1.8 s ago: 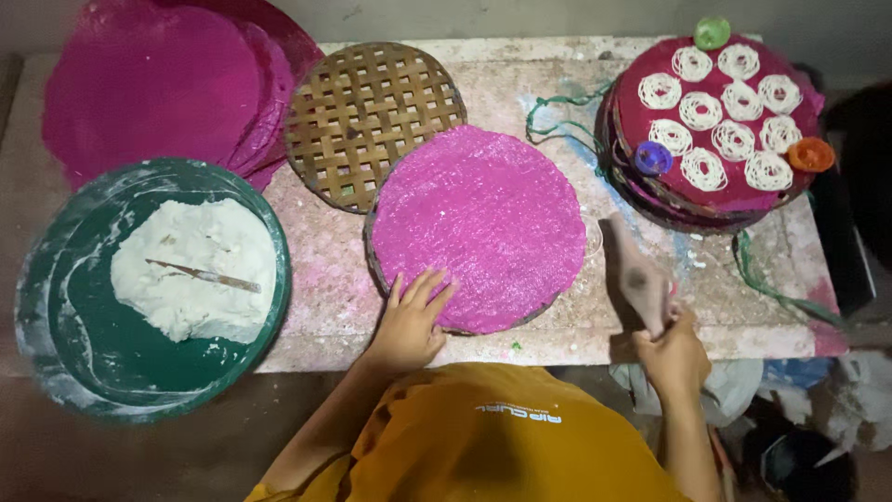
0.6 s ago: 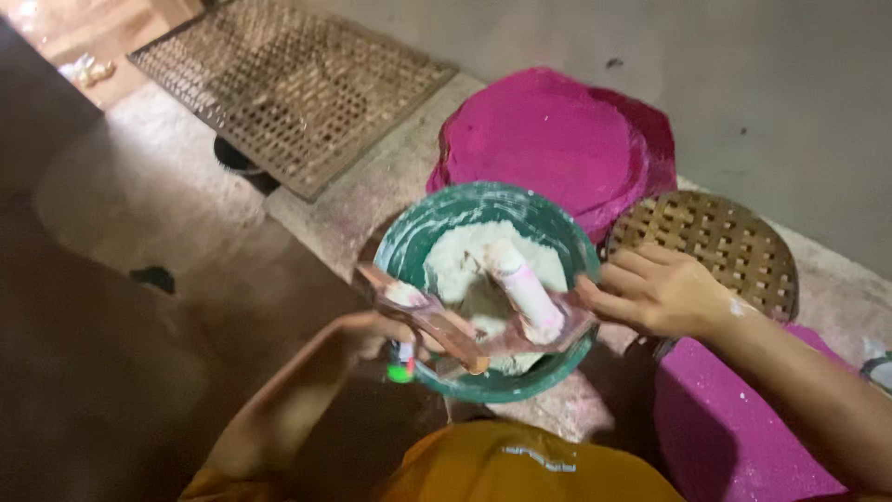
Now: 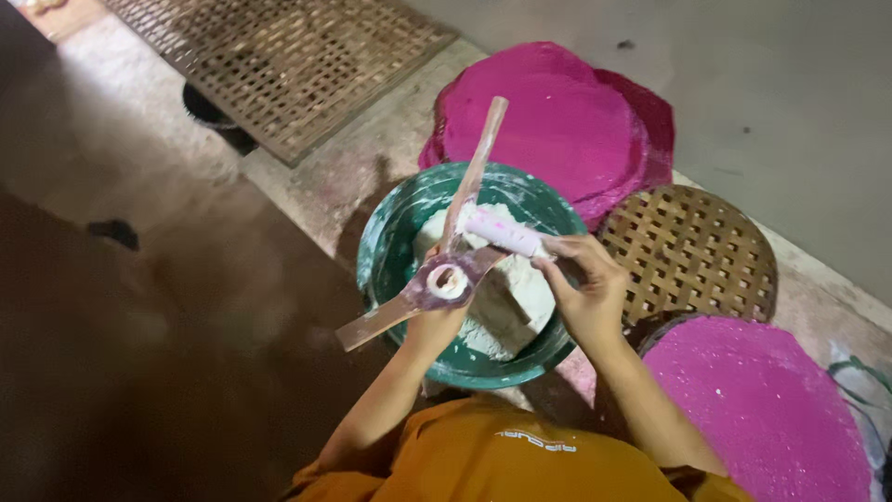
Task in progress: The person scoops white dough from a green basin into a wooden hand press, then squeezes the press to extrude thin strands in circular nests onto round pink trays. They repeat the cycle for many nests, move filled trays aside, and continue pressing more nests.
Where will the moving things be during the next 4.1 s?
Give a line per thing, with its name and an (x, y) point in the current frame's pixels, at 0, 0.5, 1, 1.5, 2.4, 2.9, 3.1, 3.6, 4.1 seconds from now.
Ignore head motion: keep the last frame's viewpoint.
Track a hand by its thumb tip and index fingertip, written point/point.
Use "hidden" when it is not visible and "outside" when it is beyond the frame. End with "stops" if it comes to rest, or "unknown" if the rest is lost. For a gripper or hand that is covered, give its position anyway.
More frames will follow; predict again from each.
wooden press base with barrel and green nozzle: (443, 283) (461, 295) (465, 302) (389, 308) (394, 306) (396, 301) (429, 303) (461, 306) (457, 304)
wooden press handle with white plunger: (474, 202) (479, 220) (485, 232) (379, 240) (381, 239) (385, 233) (438, 231) (495, 262) (494, 255)
flat wooden dough spatula: hidden hidden hidden (480, 256) (475, 297) (535, 338) (533, 298) (498, 312) (477, 309)
left hand: (472, 282)/(467, 262) (474, 289)/(459, 248) (478, 297)/(466, 258) (410, 287)/(375, 268) (417, 287)/(376, 262) (423, 291)/(388, 263) (446, 298)/(420, 262) (479, 317)/(469, 280) (473, 308)/(467, 268)
right hand: (535, 266)/(539, 250) (483, 298)/(466, 281) (491, 311)/(473, 293) (504, 280)/(509, 276) (510, 310)/(490, 300) (560, 354)/(533, 331) (573, 305)/(548, 299) (529, 326)/(513, 310) (518, 320)/(506, 308)

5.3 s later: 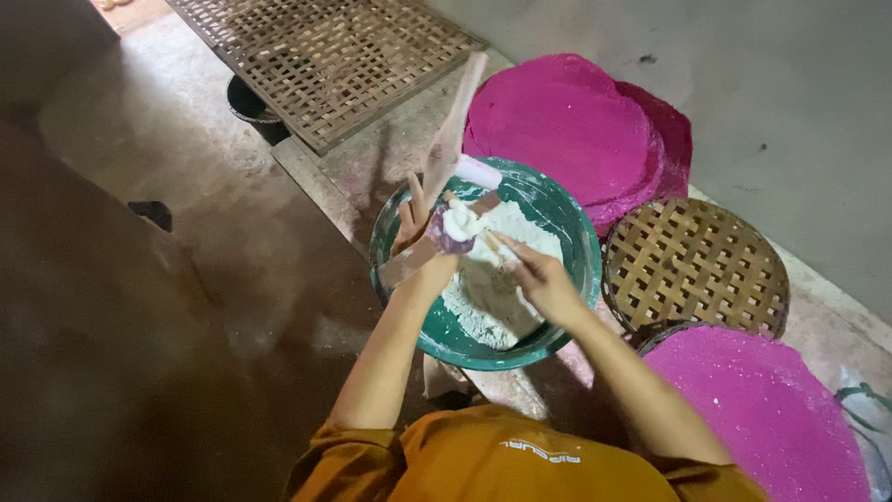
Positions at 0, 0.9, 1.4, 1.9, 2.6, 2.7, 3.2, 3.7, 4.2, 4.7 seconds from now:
wooden press base with barrel and green nozzle: (452, 227) (589, 388) (704, 492) outside outside outside (726, 498) (703, 467) (693, 465) (687, 416)
wooden press handle with white plunger: (446, 156) (783, 453) outside outside outside outside (778, 494) (755, 471) (761, 486) (726, 414)
flat wooden dough spatula: (493, 244) (501, 303) stops
left hand: (454, 222)/(437, 188) (617, 439)/(633, 390) outside (720, 432)/(788, 403) (665, 363)/(684, 373) (672, 356)/(695, 368) (676, 347)/(704, 359) (647, 400)/(660, 417) (648, 388)/(673, 374) (646, 293)/(666, 309)
right hand: (509, 265)/(498, 233) (742, 470)/(760, 388) outside outside outside outside outside outside outside (761, 459)/(731, 501)

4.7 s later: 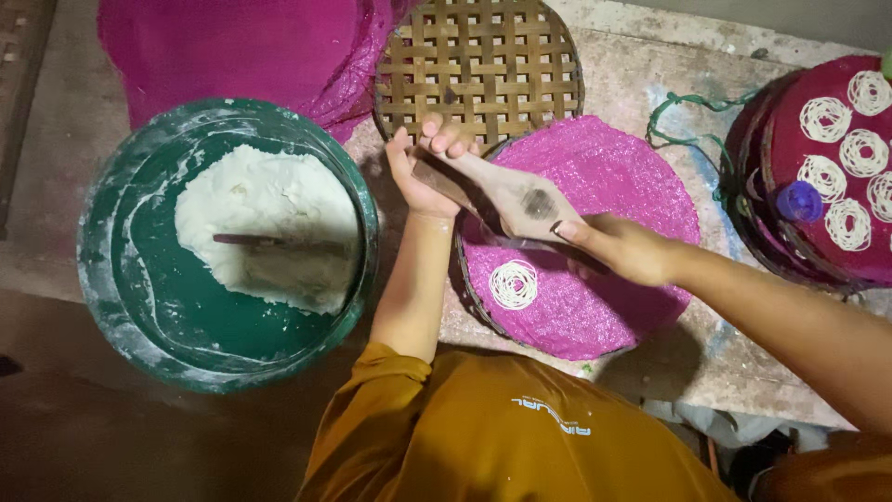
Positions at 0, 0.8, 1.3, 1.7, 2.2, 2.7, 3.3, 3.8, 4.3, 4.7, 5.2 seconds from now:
wooden press base with barrel and green nozzle: (502, 227) (520, 200) (516, 183) (535, 218) (520, 182) (526, 180) (545, 150) (588, 139) (575, 147) (585, 141) (604, 129)
wooden press handle with white plunger: (530, 202) (547, 172) (548, 165) (567, 188) (548, 159) (547, 152) (573, 127) (624, 127) (605, 136) (611, 126) (634, 118)
left hand: (402, 134)/(428, 138) (417, 106)/(444, 111) (464, 172)/(478, 170) (439, 141)/(479, 119) (431, 80)/(457, 102) (432, 76)/(456, 96) (496, 108)/(516, 129) (501, 128)/(507, 110) (505, 38)/(527, 74) (514, 24)/(535, 63) (531, 24)/(569, 50)
right hand: (570, 223)/(574, 263) (580, 196)/(590, 224) (582, 189)/(575, 204) (613, 206)/(592, 242) (580, 175)/(588, 209) (581, 169)/(585, 200) (603, 151)/(613, 177) (650, 157)/(644, 191) (633, 160)/(635, 179) (639, 154)/(646, 161) (662, 145)/(666, 166)

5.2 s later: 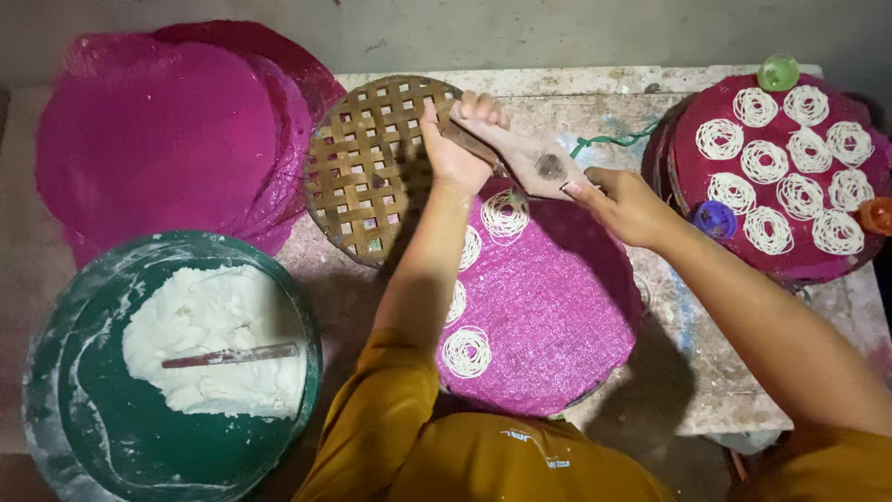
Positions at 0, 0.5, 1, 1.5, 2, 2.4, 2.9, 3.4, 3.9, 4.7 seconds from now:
wooden press base with barrel and green nozzle: (519, 179) (546, 159) (618, 215) (661, 256) (649, 265) (397, 445) (178, 501) (190, 380) (112, 400) (89, 424)
wooden press handle with white plunger: (542, 165) (569, 146) (648, 221) (689, 265) (679, 275) (452, 458) (340, 437) (121, 367) outside outside
flat wooden dough spatula: (230, 357) (230, 357) (230, 357) (230, 357) (230, 357) (230, 357) (230, 357) hidden hidden (213, 296)
round woven tray with pink liner: (527, 300) (527, 300) (519, 297) (520, 294) (521, 295) (501, 235) stops
left hand: (432, 101)/(469, 118) (495, 186)/(497, 142) (490, 246)/(491, 238) (484, 233)/(484, 230) (484, 216)/(494, 180) (447, 474)/(464, 417) outside/(226, 491) (209, 387)/(232, 379) (136, 379)/(113, 379) (106, 394)/(66, 404)
right hand: (572, 184)/(585, 199) (593, 174)/(601, 193) (669, 266)/(625, 263) (701, 319)/(646, 305) (674, 339)/(636, 317) (508, 462)/(496, 381) (368, 419)/(345, 401) (165, 309)/(87, 313) (123, 365)/(104, 345) (238, 303)/(200, 288)

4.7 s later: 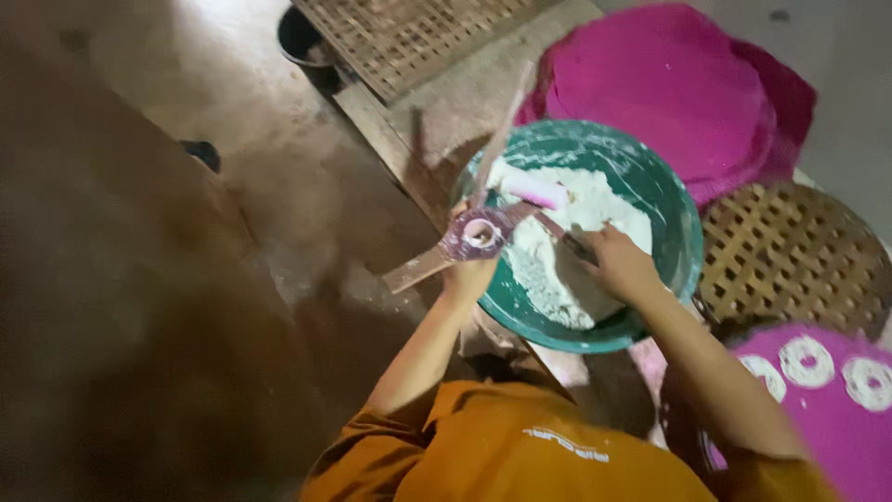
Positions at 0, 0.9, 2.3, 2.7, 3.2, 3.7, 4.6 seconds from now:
wooden press base with barrel and green nozzle: (478, 234) (483, 251) (535, 245) (542, 225) (543, 243) (527, 256) (526, 223)
wooden press handle with white plunger: (493, 170) (497, 182) (580, 201) (589, 163) (593, 182) (593, 216) (573, 162)
flat wooden dough spatula: (560, 233) hidden (619, 263) (602, 284) (615, 271) (602, 278) (571, 239)
left hand: (504, 230)/(487, 212) (510, 241)/(492, 220) (561, 266)/(560, 241) (564, 238)/(556, 190) (554, 242)/(542, 186) (546, 281)/(551, 250) (541, 231)/(533, 189)
right hand: (585, 257)/(579, 225) (531, 268)/(534, 265) (678, 301)/(664, 274) (636, 304)/(626, 267) (646, 284)/(627, 275) (668, 300)/(659, 288) (595, 272)/(585, 241)

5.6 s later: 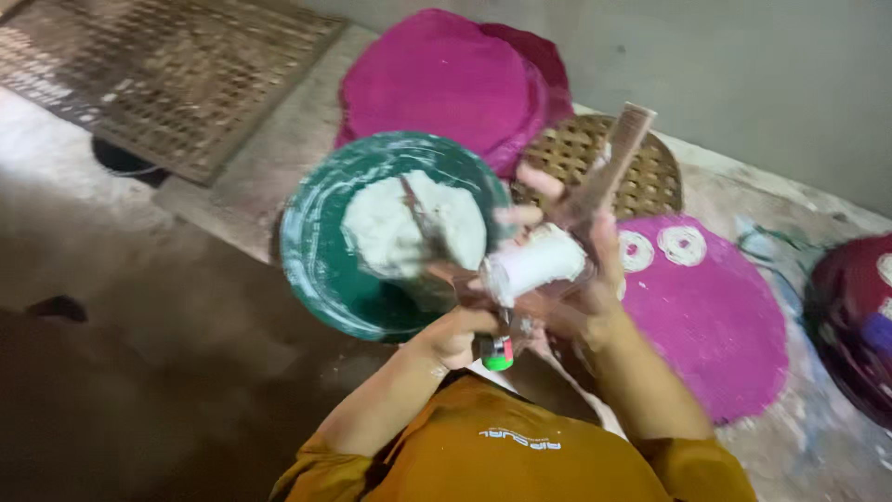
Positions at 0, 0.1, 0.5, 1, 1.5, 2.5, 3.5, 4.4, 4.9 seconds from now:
wooden press base with barrel and green nozzle: (491, 296) (519, 316) (655, 371) (748, 349) (845, 370) (633, 358) (647, 346) (690, 345) (685, 322)
wooden press handle with white plunger: (578, 234) (656, 268) (731, 407) (841, 380) outside (665, 341) (677, 332) (727, 325) (714, 310)
round woven tray with pink liner: (683, 318) (683, 318) (683, 318) (679, 325) (663, 342) (698, 350) stops
left hand: (491, 326)/(511, 294) (532, 350)/(544, 305) (673, 415)/(696, 383) (609, 348)/(587, 286) (560, 309)/(557, 278) (569, 256)/(581, 265) (585, 276)/(602, 303) (620, 225)/(647, 249) (620, 226)/(634, 247)
right hand: (604, 233)/(550, 183) (668, 273)/(617, 214) (723, 430)/(750, 379) (772, 474)/(744, 392) (831, 476)/(828, 411) (702, 376)/(701, 429) (716, 365)/(711, 398) (756, 358)/(737, 404) (744, 339)/(749, 383)

